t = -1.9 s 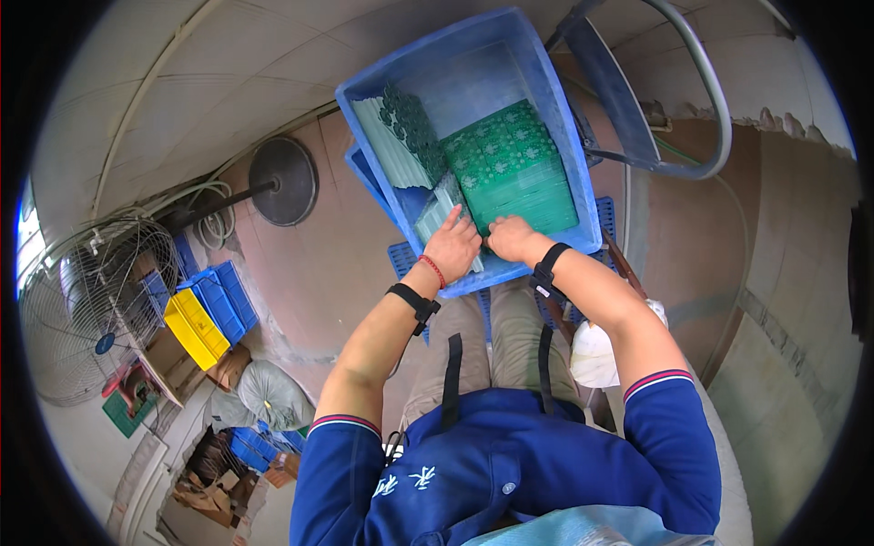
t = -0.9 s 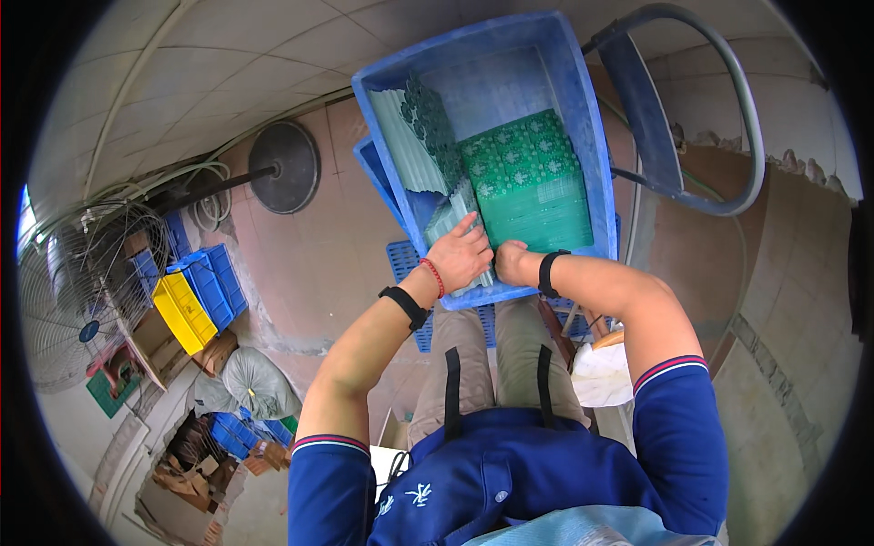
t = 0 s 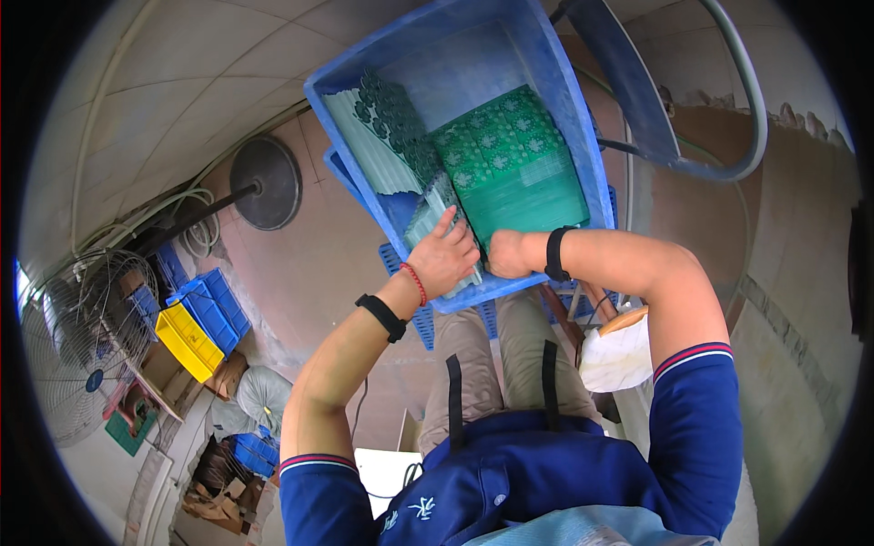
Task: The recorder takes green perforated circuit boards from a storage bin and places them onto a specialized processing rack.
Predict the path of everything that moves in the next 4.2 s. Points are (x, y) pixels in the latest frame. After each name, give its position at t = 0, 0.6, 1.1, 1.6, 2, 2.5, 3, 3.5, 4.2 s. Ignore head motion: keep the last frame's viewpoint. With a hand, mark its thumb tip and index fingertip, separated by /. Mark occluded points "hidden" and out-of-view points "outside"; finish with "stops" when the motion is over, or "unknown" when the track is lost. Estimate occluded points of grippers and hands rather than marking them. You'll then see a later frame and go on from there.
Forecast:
large stack of green circuit boards: (508, 167) (511, 165) (514, 162) (509, 153) (496, 137) (500, 143) (505, 166) (500, 143) (592, 365)
stack of green perforated boards: (438, 225) (441, 225) (440, 229) (447, 243) (450, 239) (449, 240) (449, 237) (444, 230) (443, 220)
left hand: (473, 274)/(472, 253) (471, 277)/(471, 252) (470, 277)/(471, 248) (466, 267)/(466, 241) (469, 264)/(468, 243) (471, 264)/(471, 243) (476, 263)/(473, 243) (485, 262)/(478, 240) (578, 348)/(589, 311)
right hand: (503, 273)/(509, 269) (505, 271)/(503, 265) (502, 258)/(498, 253) (505, 198)/(476, 160) (489, 151)/(469, 126) (503, 166)/(481, 133) (506, 174)/(499, 139) (510, 173)/(535, 124) (615, 388)/(628, 344)

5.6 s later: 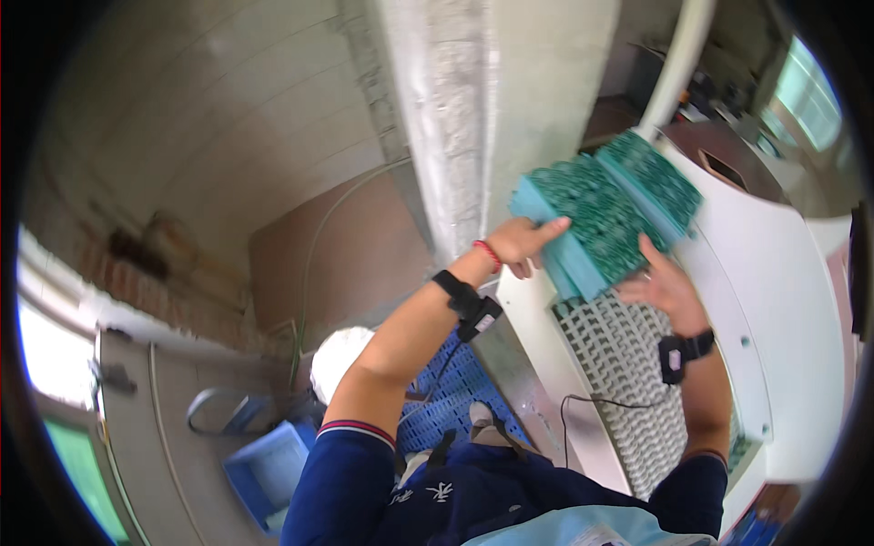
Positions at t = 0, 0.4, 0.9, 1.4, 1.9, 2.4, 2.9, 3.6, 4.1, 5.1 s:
stack of green perforated boards: (320, 492) (320, 492) (320, 492) (335, 494) (333, 495) (333, 495) (337, 493) (341, 486) (338, 489) (272, 469)
thin stack of green perforated boards: hidden hidden hidden (351, 470) (352, 470) (350, 469) (348, 467) (324, 428) (381, 412) (416, 387)
left hand: (568, 225)/(539, 257) (440, 317)/(444, 333) (320, 490)/(328, 494) (325, 502)/(317, 502) (295, 506)/(282, 502) (292, 510)/(288, 502) (331, 502)/(315, 488) (340, 501)/(332, 477) (335, 490)/(332, 480) (259, 484)/(253, 465)
right hand: (650, 243)/(635, 251) (683, 312)/(669, 292) (336, 455)/(336, 448) (334, 490)/(329, 474) (329, 482)/(327, 472) (328, 481)/(327, 470) (328, 478)/(330, 469) (294, 436)/(300, 433) (358, 419)/(365, 423) (411, 392)/(414, 400)

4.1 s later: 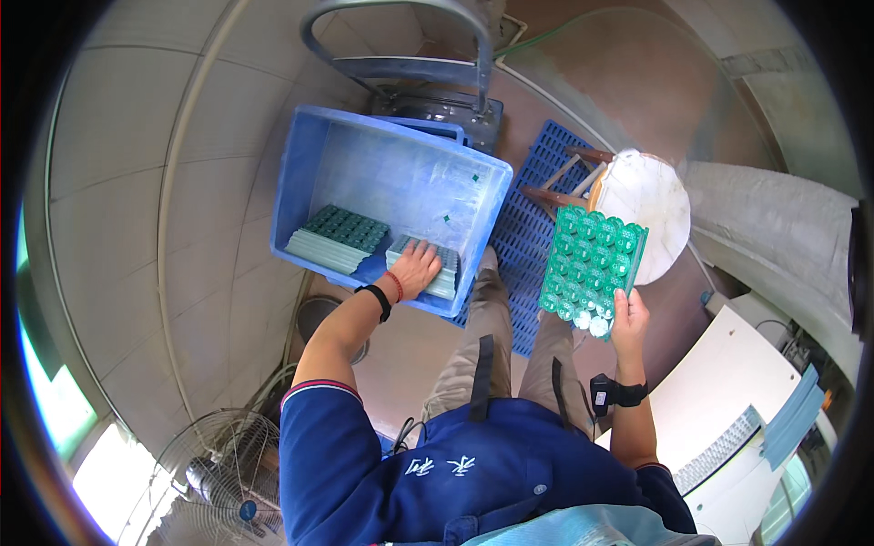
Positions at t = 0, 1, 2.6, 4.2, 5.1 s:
stack of green perforated boards: (423, 266) (523, 306) (724, 464) (594, 538) hidden
thin stack of green perforated boards: (593, 270) (642, 293) outside (560, 526) hidden
left hand: (429, 273)/(439, 259) (492, 330)/(479, 255) (724, 440)/(723, 422) (767, 399)/(757, 394) (430, 279)/(424, 276)
right hand: (621, 294)/(616, 301) (685, 341)/(673, 343) outside outside (718, 382)/(716, 370)

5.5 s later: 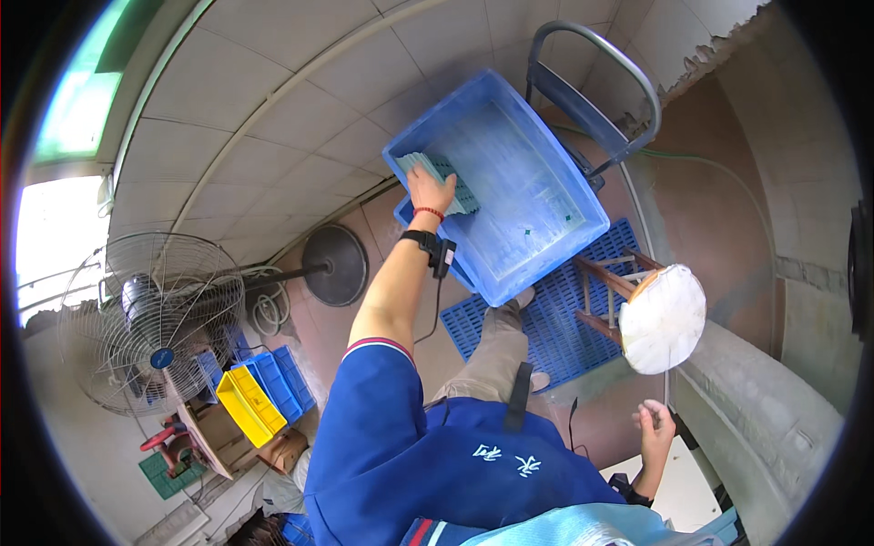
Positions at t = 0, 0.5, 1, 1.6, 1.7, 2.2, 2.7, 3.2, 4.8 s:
thick stack of green perforated boards: (440, 184) (444, 187) (436, 180) (433, 179) (441, 175) (446, 170) (555, 247) (638, 438) outside
left hand: (453, 179)/(420, 166) (430, 153)/(404, 157) (410, 155)/(393, 153) (428, 212)/(422, 211) (429, 213)/(424, 211) (433, 212)/(428, 211) (462, 221)/(440, 207) (653, 441)/(651, 435) (662, 467)/(658, 458)
right hand: (645, 414)/(647, 407) (549, 311)/(554, 298) (442, 212)/(459, 183) (443, 208)/(467, 173) (445, 205)/(472, 173) (452, 201)/(477, 175) (568, 274)/(577, 255) (609, 502)/(634, 474) outside

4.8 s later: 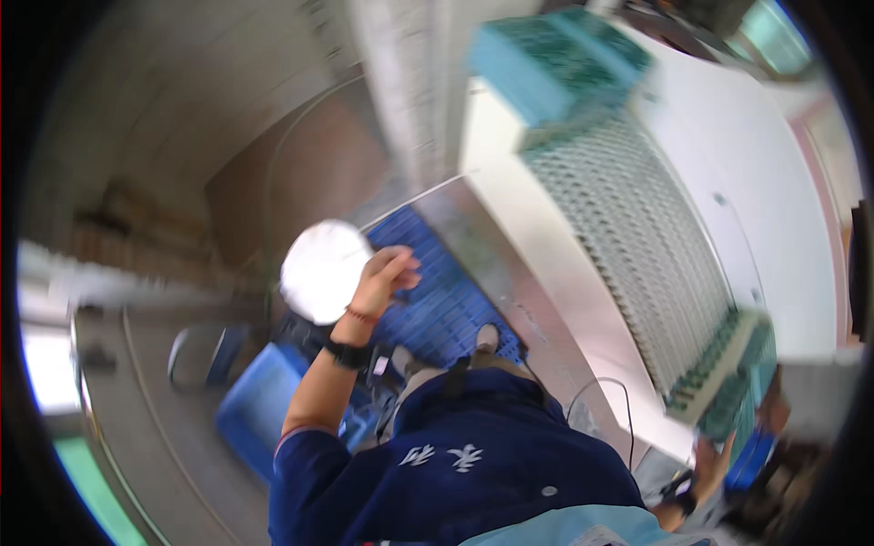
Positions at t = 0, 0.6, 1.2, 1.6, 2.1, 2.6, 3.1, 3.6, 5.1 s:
blue plastic bin: (266, 409) (290, 420) (286, 420) (268, 402) (405, 380) (470, 433) (529, 435) (593, 452) (708, 420)
left hand: (405, 258)/(411, 256) (315, 439)/(330, 462) (324, 448)/(320, 450) (320, 474)/(306, 468) (406, 449)/(377, 424) (452, 457)/(435, 434) (437, 452)/(429, 444) (440, 431)/(435, 427) (536, 463)/(529, 457)
right hand: (721, 439)/(718, 437) (555, 280)/(552, 279) (460, 327)/(459, 324) (413, 406)/(405, 386) (498, 439)/(497, 425) (521, 475)/(517, 467) (542, 457)/(536, 456) (579, 463)/(571, 463) (693, 433)/(692, 433)

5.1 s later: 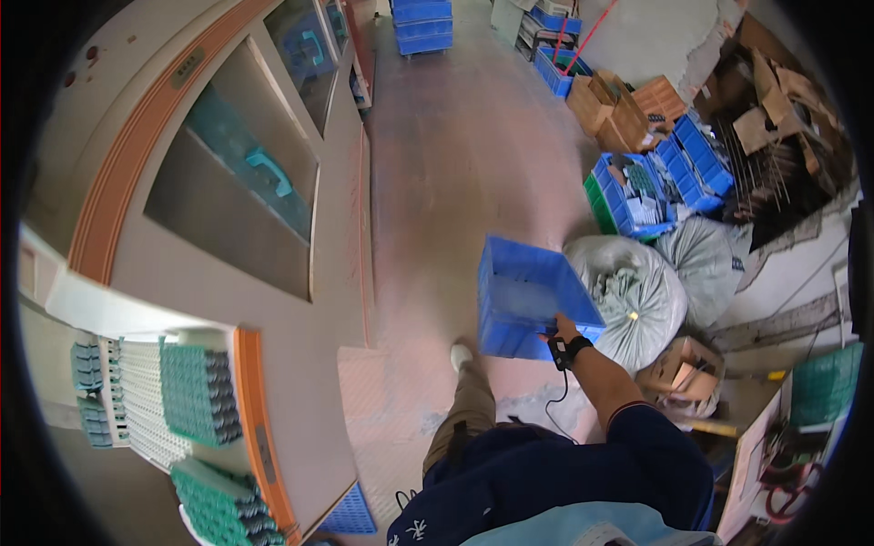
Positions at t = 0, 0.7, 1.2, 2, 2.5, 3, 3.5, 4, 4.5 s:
blue plastic bin: (533, 300) (537, 215) (542, 177) hidden hidden (509, 257) (509, 257) hidden hidden
left hand: outside/(356, 545) (462, 526)/(470, 524) (601, 506)/(607, 502) (584, 519)/(582, 515) outside outside outside (160, 537)/(159, 531) (111, 473)/(113, 465)
right hand: (542, 328)/(548, 322) (558, 220)/(559, 220) (541, 180)/(541, 189) (425, 466)/(429, 465) (367, 533)/(371, 532) outside (152, 492)/(154, 486) (90, 401)/(93, 388) (93, 411)/(93, 401)

